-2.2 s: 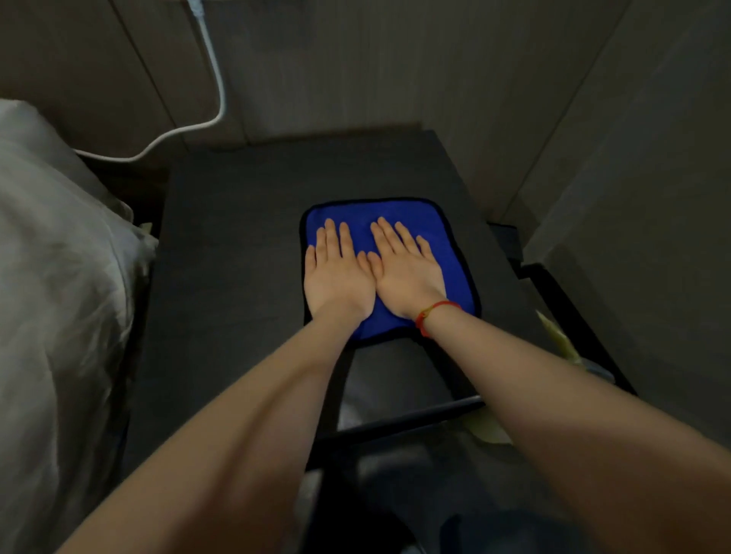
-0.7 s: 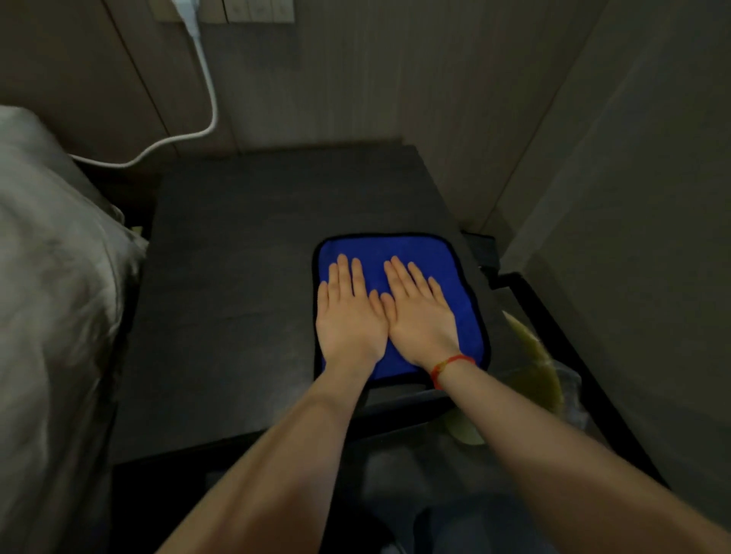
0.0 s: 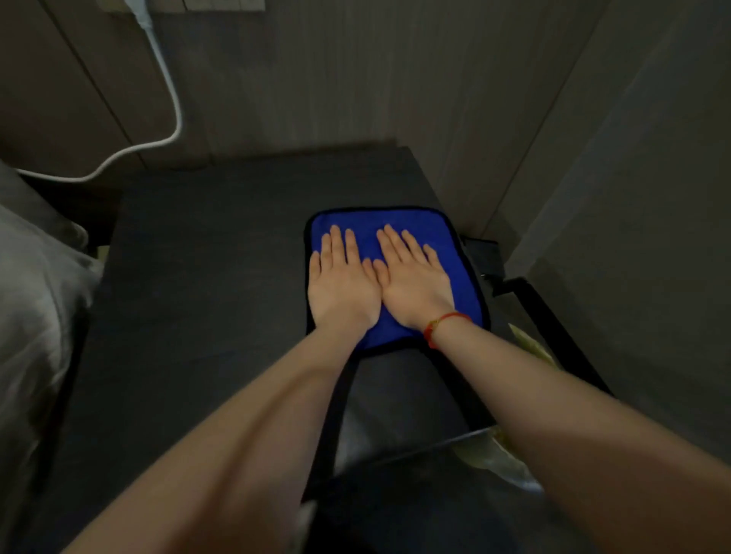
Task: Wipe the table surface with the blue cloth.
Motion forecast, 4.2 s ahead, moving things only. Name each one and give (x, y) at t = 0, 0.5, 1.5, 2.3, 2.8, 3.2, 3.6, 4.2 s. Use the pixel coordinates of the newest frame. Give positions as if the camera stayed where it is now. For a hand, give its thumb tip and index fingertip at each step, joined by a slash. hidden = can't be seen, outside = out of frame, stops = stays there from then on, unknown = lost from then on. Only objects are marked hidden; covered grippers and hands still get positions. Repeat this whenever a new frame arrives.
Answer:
blue cloth with black trim: (395, 278) (379, 188) (427, 324) (408, 244) (390, 189) (395, 211) (423, 275) (459, 358)
left hand: (364, 255)/(342, 223) (363, 172)/(347, 151) (399, 304)/(374, 265) (392, 223)/(374, 194) (387, 172)/(373, 151) (396, 196)/(380, 171) (427, 261)/(403, 229) (463, 361)/(436, 311)
right hand: (376, 258)/(382, 227) (376, 174)/(381, 153) (409, 307)/(416, 269) (402, 227)/(409, 200) (395, 173)/(405, 153) (402, 196)/(411, 173) (430, 261)/(440, 229) (467, 362)/(476, 313)

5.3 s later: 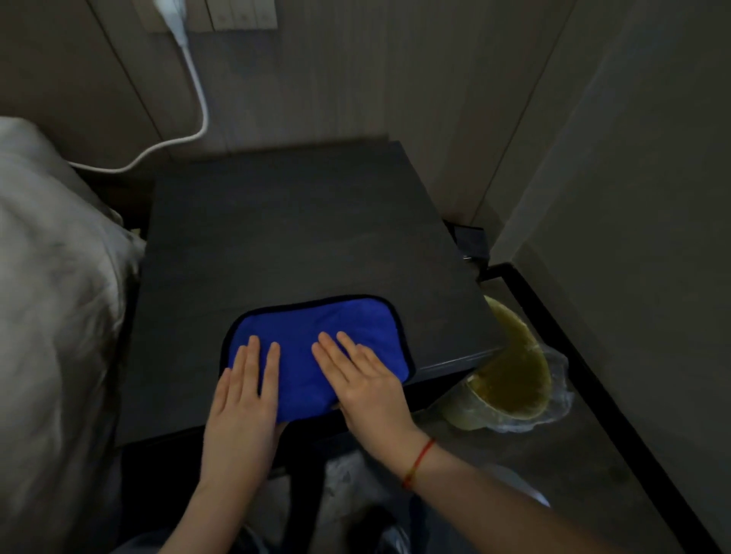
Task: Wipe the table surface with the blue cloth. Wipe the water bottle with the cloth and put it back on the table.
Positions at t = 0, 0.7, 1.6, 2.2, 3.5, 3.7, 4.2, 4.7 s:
blue cloth with black trim: (314, 354) (295, 372) (315, 337) (285, 348) (386, 237) (396, 236) stops
left hand: (271, 466)/(264, 375) (205, 458)/(217, 399) (257, 327)/(275, 328) (257, 319)/(273, 331) (349, 223)/(340, 211) (309, 198)/(305, 188) outside outside
right hand: (337, 424)/(317, 361) (372, 393)/(363, 363) (367, 281)/(375, 267) (287, 308)/(290, 309) (413, 204)/(408, 201) (355, 184)/(343, 183) outside/(1, 132) outside

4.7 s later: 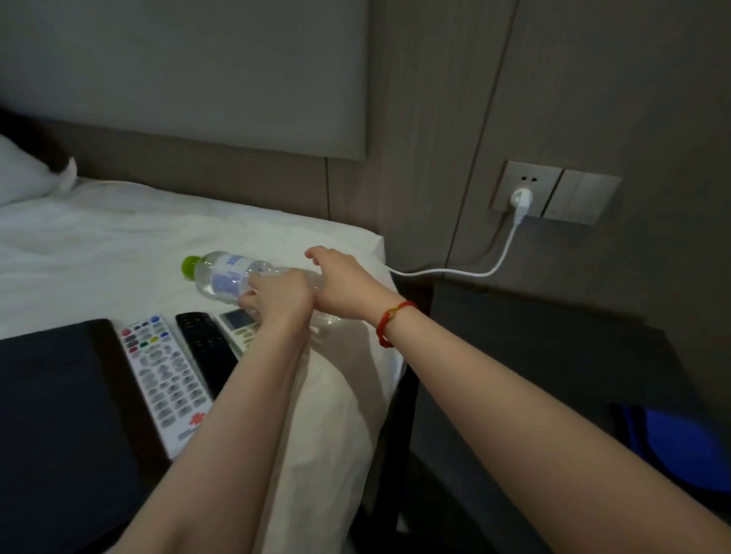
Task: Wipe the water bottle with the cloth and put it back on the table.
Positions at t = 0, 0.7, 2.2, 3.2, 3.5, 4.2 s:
blue cloth with black trim: (680, 449) (680, 449) (673, 448) outside outside outside
clear water bottle with green cap: (260, 283) (315, 295) (487, 359) (605, 362) (625, 385) (593, 371)
left hand: (288, 278)/(259, 280) (318, 267)/(288, 277) (585, 368)/(546, 340) outside/(716, 348) outside outside
right hand: (297, 289)/(307, 252) (302, 300)/(334, 309) (666, 446)/(655, 454) outside outside/(730, 404) outside

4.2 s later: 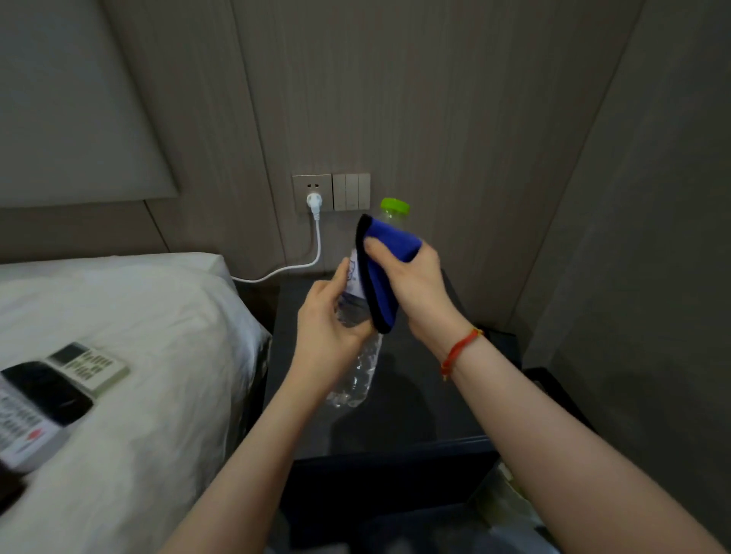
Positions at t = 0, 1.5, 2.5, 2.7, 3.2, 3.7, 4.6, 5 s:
blue cloth with black trim: (385, 265) (349, 319) (388, 356) (402, 341) (356, 328) (336, 316) (331, 319) (312, 310)
clear water bottle with green cap: (368, 306) (364, 334) (321, 303) (325, 304) (321, 304) (318, 290) (277, 282) (286, 284)
left hand: (380, 316)/(353, 252) (355, 282)/(353, 256) (290, 268)/(285, 250) (304, 270)/(299, 267) (311, 285)/(307, 264) (322, 275)/(301, 246) (275, 256)/(224, 237) (293, 265)/(246, 244)
right hand: (364, 242)/(378, 239) (338, 351)/(350, 248) (395, 320)/(372, 325) (399, 311)/(390, 312) (355, 329)/(337, 270) (317, 335)/(350, 260) (317, 308)/(344, 271) (307, 319)/(324, 252)

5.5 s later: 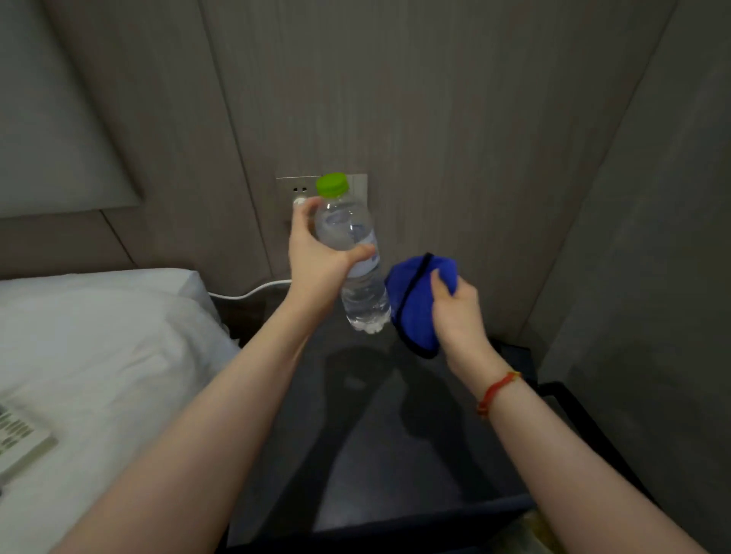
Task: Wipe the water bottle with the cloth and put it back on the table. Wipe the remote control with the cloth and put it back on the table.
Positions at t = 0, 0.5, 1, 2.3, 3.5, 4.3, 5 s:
blue cloth with black trim: (418, 302) (454, 313) (447, 310) (207, 347) (212, 344) (296, 319) (288, 384)
clear water bottle with green cap: (353, 256) (374, 251) (381, 257) stops
small white remote with LCD screen: (16, 437) (16, 437) (16, 437) (16, 437) (176, 346) (276, 323) (287, 338)
left hand: (375, 249)/(328, 201) (391, 247)/(360, 220) (401, 254)/(369, 225) (102, 355)/(109, 335) (194, 363)/(142, 315) (299, 356)/(223, 273) (282, 377)/(222, 280)
right hand: (432, 275)/(417, 278) (471, 284)/(458, 288) (463, 281)/(451, 285) (213, 283)/(205, 287) (233, 294)/(179, 310) (286, 287)/(282, 288) (260, 364)/(257, 348)

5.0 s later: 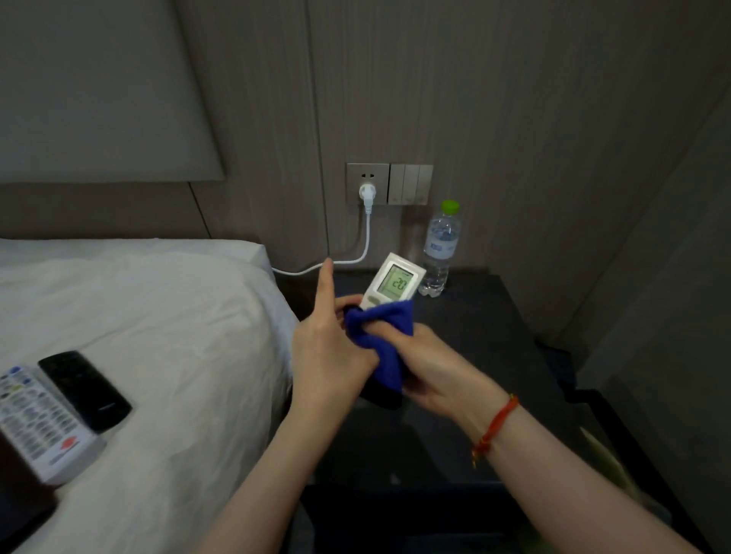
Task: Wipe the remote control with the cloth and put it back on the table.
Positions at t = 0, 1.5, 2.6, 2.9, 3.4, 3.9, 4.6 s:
blue cloth with black trim: (383, 343) (389, 319) (385, 319) (388, 354) (408, 366) (393, 332) (424, 376)
small white remote with LCD screen: (385, 303) hidden hidden (383, 319) (393, 328) (400, 319) (410, 308)
left hand: (374, 338)/(330, 248) (383, 287)/(384, 292) (383, 313)/(385, 300) (371, 298)/(365, 296) (367, 301)/(367, 306) (378, 302)/(382, 306) (395, 309)/(396, 303)
right hand: (359, 323)/(357, 309) (368, 308)/(387, 285) (381, 331)/(378, 266) (386, 369)/(385, 306) (406, 370)/(406, 335) (382, 332)/(387, 297) (431, 335)/(419, 345)

